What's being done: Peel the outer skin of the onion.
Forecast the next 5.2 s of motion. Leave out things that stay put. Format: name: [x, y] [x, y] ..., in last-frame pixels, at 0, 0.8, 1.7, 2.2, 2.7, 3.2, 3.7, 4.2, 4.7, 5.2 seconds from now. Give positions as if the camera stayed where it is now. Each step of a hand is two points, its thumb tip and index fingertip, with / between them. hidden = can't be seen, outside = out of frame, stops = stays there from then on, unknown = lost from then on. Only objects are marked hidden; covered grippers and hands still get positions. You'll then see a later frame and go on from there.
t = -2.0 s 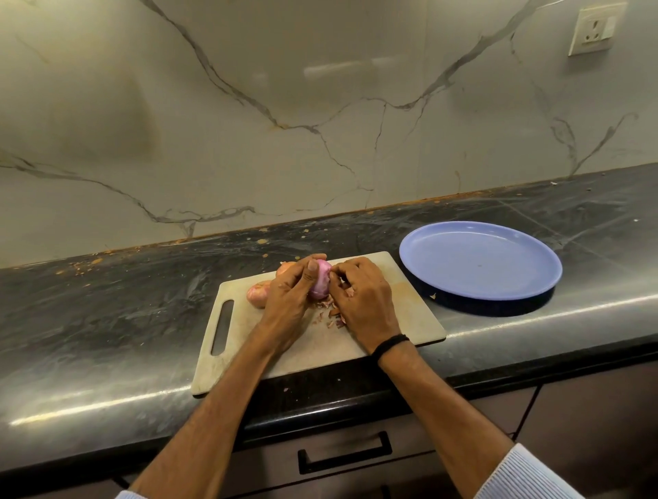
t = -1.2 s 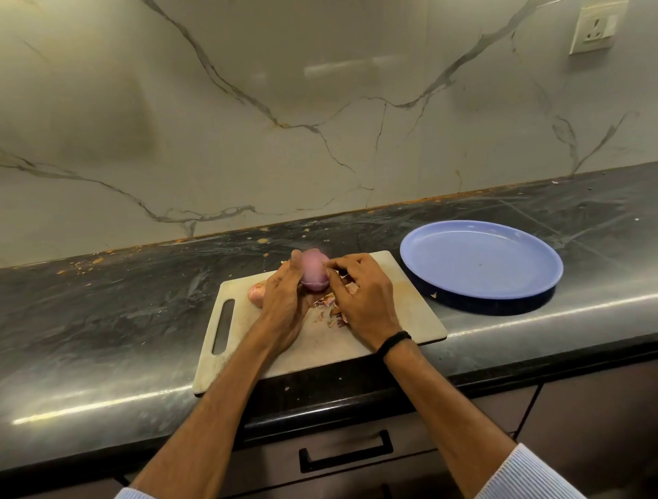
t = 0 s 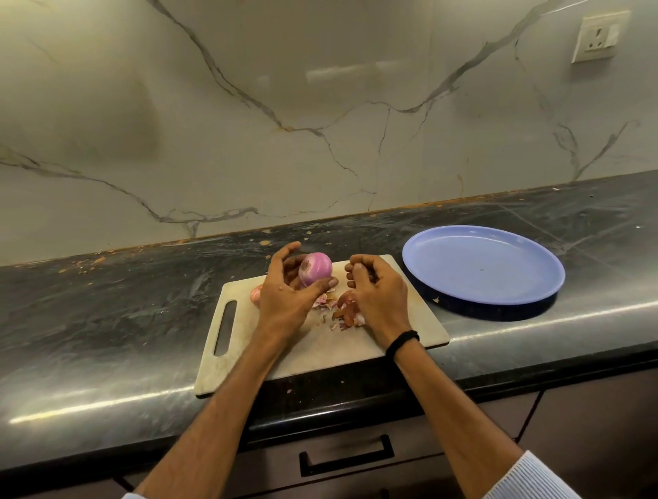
purple onion: [316, 270] [327, 273] [319, 272] [323, 281] [316, 276] [316, 279] [316, 284] [316, 276] stops
left hand: [336, 283]/[300, 243] [340, 296]/[323, 250] [315, 263]/[322, 245] [318, 266]/[333, 263] [299, 265]/[317, 262] [297, 264]/[319, 262] [300, 267]/[320, 268] [300, 267]/[315, 259] [322, 276]/[317, 256] [309, 268]/[319, 258]
right hand: [358, 264]/[351, 260] [346, 266]/[347, 261] [338, 274]/[337, 259] [339, 278]/[335, 269] [352, 278]/[343, 276] [335, 278]/[330, 267] [338, 283]/[329, 275] [341, 275]/[337, 269] [340, 276]/[338, 273] [348, 274]/[341, 270]

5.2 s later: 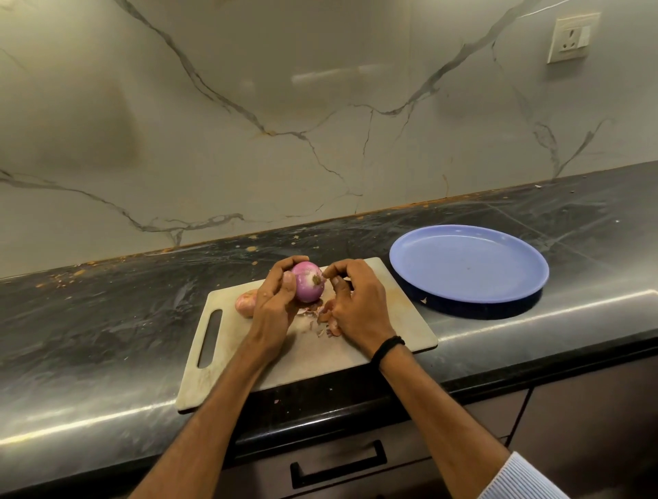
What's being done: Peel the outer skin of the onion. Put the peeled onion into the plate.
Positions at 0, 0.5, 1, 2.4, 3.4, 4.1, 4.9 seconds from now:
purple onion: [306, 282] [306, 288] [307, 287] [304, 285] [309, 282] [319, 276] [389, 246]
left hand: [294, 273]/[304, 263] [288, 274]/[307, 270] [287, 273]/[309, 272] [283, 272]/[300, 268] [304, 279]/[305, 263] [324, 296]/[299, 252] [330, 293]/[294, 250]
right hand: [334, 278]/[327, 274] [325, 284]/[320, 275] [328, 290]/[323, 283] [320, 280]/[322, 271] [325, 281]/[327, 281] [335, 261]/[319, 264] [381, 237]/[396, 238]

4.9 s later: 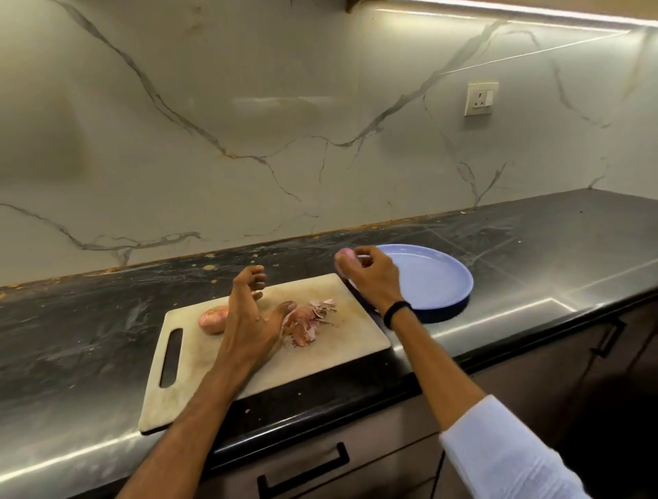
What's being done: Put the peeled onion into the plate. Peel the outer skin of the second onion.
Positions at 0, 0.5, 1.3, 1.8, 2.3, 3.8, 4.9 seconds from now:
purple onion: [347, 262] [362, 269] stops
onion with reddish-brown skin: hidden [244, 296] [242, 296] [282, 256] [285, 257] [271, 265] [270, 267]
left hand: [295, 306]/[261, 267] [250, 297]/[244, 271] [209, 300]/[199, 279] [236, 300]/[228, 278] [288, 276]/[262, 248] [267, 284]/[254, 250] [279, 283]/[257, 249]
right hand: [340, 254]/[352, 255] [352, 266]/[374, 259] [236, 305]/[243, 294] [287, 240]/[276, 260] [289, 242]/[280, 256] [280, 256]/[275, 256] [282, 264]/[275, 265]

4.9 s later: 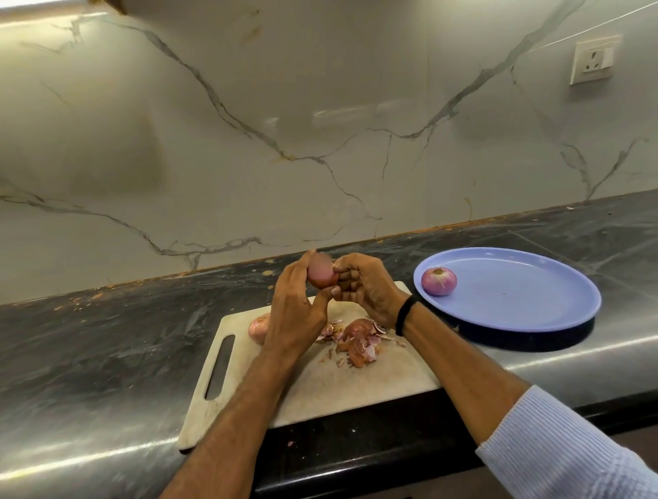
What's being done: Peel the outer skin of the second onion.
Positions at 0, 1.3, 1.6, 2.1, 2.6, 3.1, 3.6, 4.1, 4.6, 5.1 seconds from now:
onion with reddish-brown skin: [321, 271] [312, 272] [311, 270] [310, 275] [313, 282] [312, 272] stops
left hand: [334, 290]/[310, 251] [322, 290]/[301, 251] [325, 288]/[302, 251] [322, 295]/[311, 256] [323, 302]/[309, 258] [327, 286]/[310, 259] [330, 292]/[305, 258] stops
right hand: [338, 269]/[330, 270] [327, 269]/[326, 261] [327, 271]/[325, 259] [325, 275]/[325, 266] [328, 278]/[321, 275] [342, 266]/[337, 268] [321, 272]/[317, 262] [331, 268]/[325, 274] [319, 268]/[317, 258] [326, 271]/[322, 274]

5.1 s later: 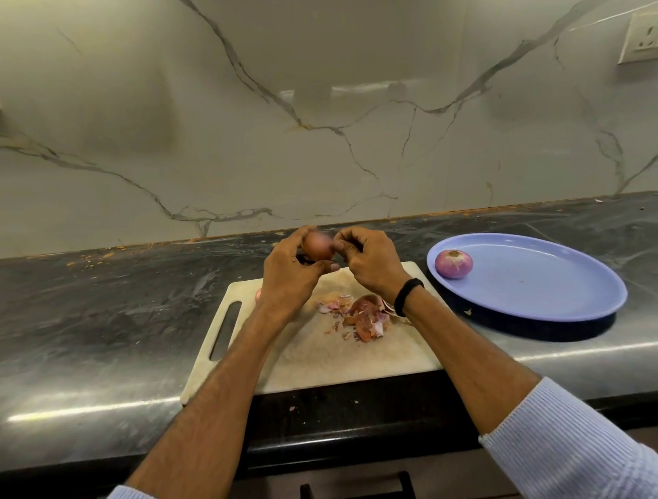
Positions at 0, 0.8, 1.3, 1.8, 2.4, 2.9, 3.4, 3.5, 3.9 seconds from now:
left hand: [338, 267]/[315, 230] [326, 257]/[317, 220] [328, 255]/[321, 222] [319, 247]/[306, 214] [304, 228]/[313, 225] [315, 236]/[321, 232] [308, 233]/[315, 223] [305, 236]/[315, 224] [316, 236]/[321, 224]
right hand: [338, 244]/[333, 246] [334, 243]/[334, 235] [337, 240]/[334, 239] [342, 244]/[335, 238] [326, 233]/[324, 225] [333, 245]/[331, 239] [321, 254]/[327, 232] [323, 252]/[329, 233] [330, 248]/[330, 234]

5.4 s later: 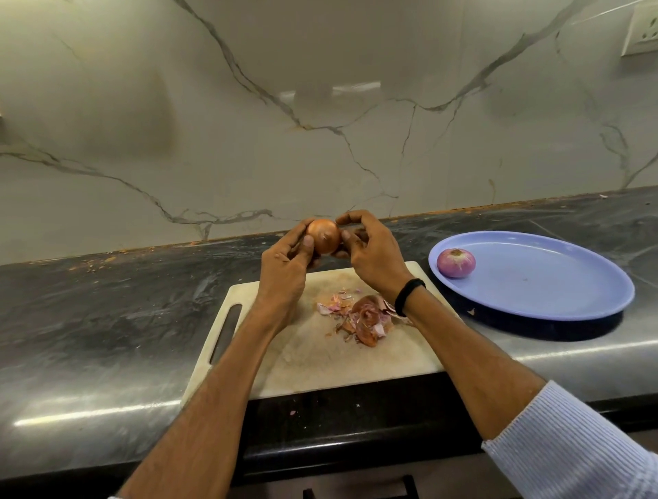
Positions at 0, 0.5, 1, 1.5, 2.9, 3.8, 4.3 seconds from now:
onion with reddish-brown skin: [323, 237] [320, 242] [322, 244] [320, 239] [313, 242] stops
left hand: [310, 238]/[311, 218] [308, 233]/[314, 229] [314, 235]/[321, 227] [306, 230]/[317, 227] [300, 230]/[312, 226] [289, 234]/[302, 225] [317, 237]/[301, 225]
right hand: [344, 234]/[339, 222] [329, 238]/[330, 229] [332, 237]/[330, 232] [345, 240]/[339, 243] [328, 237]/[330, 233] stops

